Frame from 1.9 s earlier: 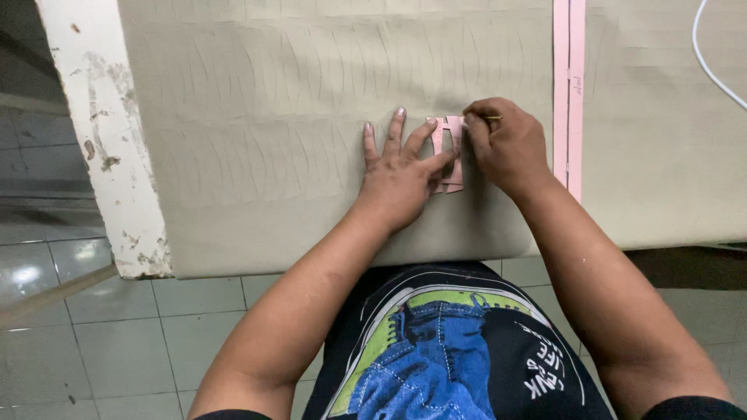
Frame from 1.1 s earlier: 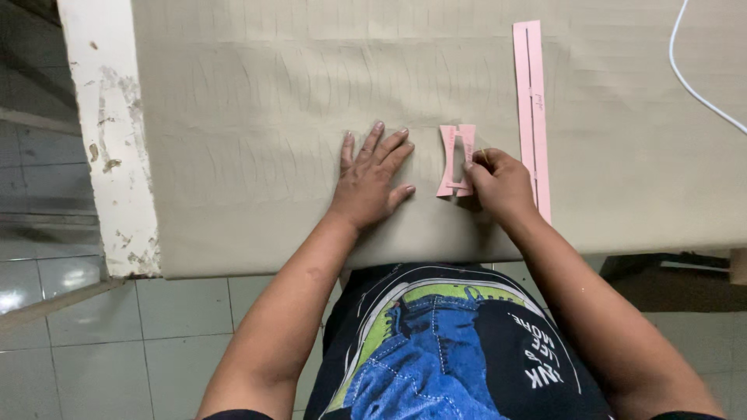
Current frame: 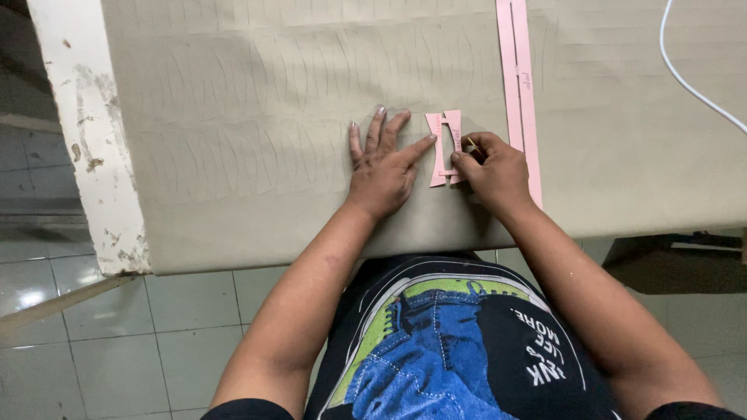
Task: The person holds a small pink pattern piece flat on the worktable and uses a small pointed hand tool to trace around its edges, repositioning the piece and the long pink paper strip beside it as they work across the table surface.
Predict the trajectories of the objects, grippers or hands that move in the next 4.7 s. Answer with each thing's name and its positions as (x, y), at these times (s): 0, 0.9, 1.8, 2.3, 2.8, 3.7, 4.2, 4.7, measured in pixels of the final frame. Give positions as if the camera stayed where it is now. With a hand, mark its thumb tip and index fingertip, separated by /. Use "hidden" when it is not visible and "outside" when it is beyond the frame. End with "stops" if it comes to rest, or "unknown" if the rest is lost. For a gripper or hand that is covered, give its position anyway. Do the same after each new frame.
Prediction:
thin pointed tracing tool: (474, 146) (470, 154) (447, 134) (444, 124) (460, 115) (471, 119) (462, 147) (466, 169)
left hand: (417, 165)/(434, 140) (429, 186)/(433, 141) (450, 187)/(437, 147) (438, 179)/(447, 157) (429, 175)/(435, 152) (434, 177)/(435, 156) stops
right hand: (455, 154)/(465, 142) (454, 155)/(461, 142) (443, 140)/(444, 139) (439, 127)/(441, 127) (450, 116)/(449, 113) (460, 121)/(461, 118) (457, 151)/(456, 145) (462, 174)/(460, 167)

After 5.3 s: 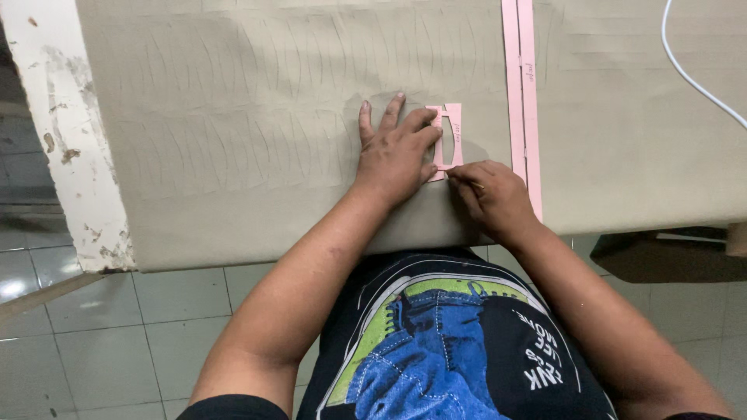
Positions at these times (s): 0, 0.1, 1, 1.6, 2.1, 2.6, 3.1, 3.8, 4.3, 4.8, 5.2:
thin pointed tracing tool: (466, 180) (462, 181) (443, 185) (455, 165) (450, 130) (478, 110) (468, 116) (477, 106) (478, 108) (477, 126) (472, 136)
left hand: (432, 173)/(438, 136) (431, 170)/(438, 139) (432, 159)/(437, 143) (434, 183)/(436, 138) (435, 186)/(431, 98) (433, 189)/(438, 118) (432, 184)/(441, 127) (436, 163)/(449, 133) (440, 163)/(454, 133) (433, 165)/(453, 135) (436, 165)/(452, 140)
right hand: (456, 184)/(454, 176) (456, 186)/(455, 179) (440, 191)/(436, 180) (452, 171)/(448, 165) (442, 135)/(440, 125) (460, 109)/(459, 103) (453, 115)/(454, 106) (458, 106)/(456, 101) (463, 107)/(463, 102) (467, 125)/(466, 120) (465, 138)/(464, 130)

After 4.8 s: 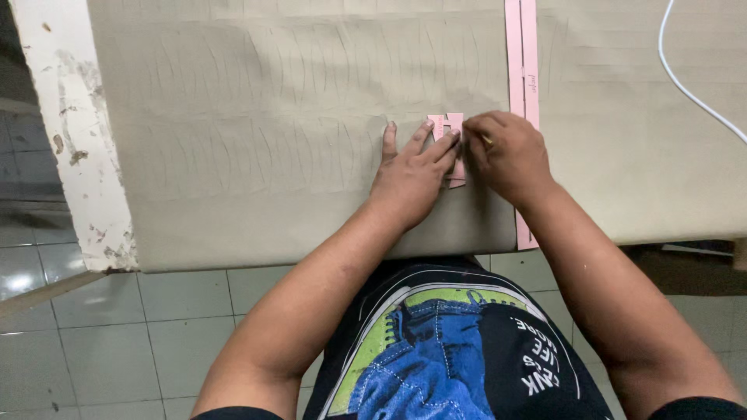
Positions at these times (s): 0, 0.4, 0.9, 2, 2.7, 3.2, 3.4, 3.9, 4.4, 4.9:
thin pointed tracing tool: (480, 135) (474, 145) (485, 187) (474, 194) (466, 202) (469, 188) (478, 176) (467, 129) (468, 140) (473, 121)
left hand: (436, 173)/(456, 143) (438, 173)/(455, 148) (442, 179)/(455, 160) (438, 176)/(453, 161) (438, 174)/(453, 161) (439, 177)/(457, 162) (439, 186)/(452, 152) (435, 190)/(440, 136) stops
right hand: (470, 134)/(469, 129) (468, 146)/(467, 139) (475, 187)/(474, 181) (466, 194)/(467, 187) (457, 200)/(455, 187) (464, 191)/(464, 184) (470, 181)/(468, 173) (458, 134)/(458, 126) (460, 144)/(462, 137) (456, 121)/(457, 113)

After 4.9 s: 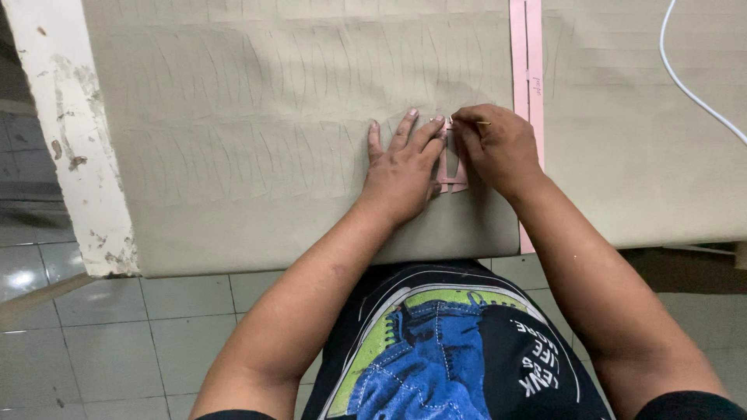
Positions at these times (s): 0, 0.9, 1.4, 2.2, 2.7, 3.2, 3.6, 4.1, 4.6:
small pink pattern piece: (451, 154) (448, 151) (435, 150) (487, 151) stops
long pink paper strip: (529, 118) (529, 118) (541, 115) (622, 108) stops
thin pointed tracing tool: (475, 123) (490, 163) (546, 157) (513, 149) (501, 152) (496, 152) (488, 157) (493, 167) (488, 168)
left hand: (436, 191)/(442, 136) (431, 184)/(437, 125) (415, 154)/(424, 102) (449, 154)/(447, 122) (457, 170)/(460, 131) (457, 164)/(457, 130) (460, 168)/(456, 130) (457, 181)/(462, 142) (458, 184)/(469, 150)
right hand: (459, 122)/(459, 114) (494, 173)/(486, 157) (532, 167)/(552, 156) (498, 163)/(498, 159) (493, 162)/(491, 154) (490, 160)/(492, 152) (486, 162)/(487, 155) (489, 185)/(490, 155) (487, 184)/(488, 158)

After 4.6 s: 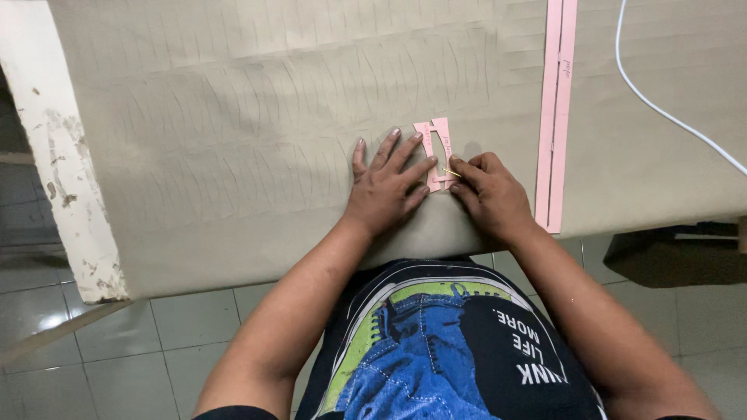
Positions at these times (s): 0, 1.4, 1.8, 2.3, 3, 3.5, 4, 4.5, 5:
thin pointed tracing tool: (453, 173) (433, 120) (437, 118) (447, 119) (458, 124) (457, 143) (451, 150) (462, 186) (463, 191)
left hand: (425, 190)/(431, 158) (432, 186)/(435, 175) (429, 183)/(438, 165) (431, 184)/(436, 174) (429, 184)/(429, 167) (432, 185)/(429, 164) (431, 186)/(428, 168) (432, 184)/(430, 165) (432, 185)/(435, 152)
right hand: (454, 188)/(452, 163) (429, 122)/(431, 120) (430, 121)/(430, 117) (441, 122)/(439, 120) (447, 124)/(450, 121) (448, 148)/(447, 138) (448, 155)/(448, 149) (456, 190)/(456, 183) (456, 197)/(459, 191)

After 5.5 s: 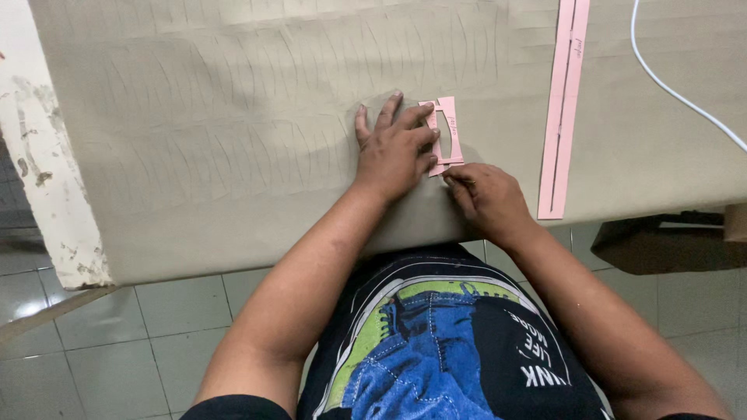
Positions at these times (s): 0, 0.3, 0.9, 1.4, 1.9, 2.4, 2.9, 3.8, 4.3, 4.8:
thin pointed tracing tool: (456, 178) (445, 182) (457, 164) (446, 146) (457, 118) (439, 109) (472, 100) (476, 118) (471, 134) (489, 176)
left hand: (431, 162)/(435, 139) (432, 157)/(435, 141) (431, 181)/(433, 139) (437, 180)/(427, 101) (433, 183)/(433, 115) (434, 184)/(434, 142) (432, 176)/(436, 133) (441, 169)/(452, 138) (438, 171)/(449, 140) (431, 168)/(451, 138)
right hand: (448, 184)/(449, 175) (439, 186)/(439, 176) (450, 169)/(452, 164) (441, 151)/(442, 147) (449, 120)/(450, 114) (431, 111)/(432, 105) (456, 101)/(455, 97) (466, 120)/(465, 114) (465, 137)/(465, 130) (479, 179)/(477, 171)

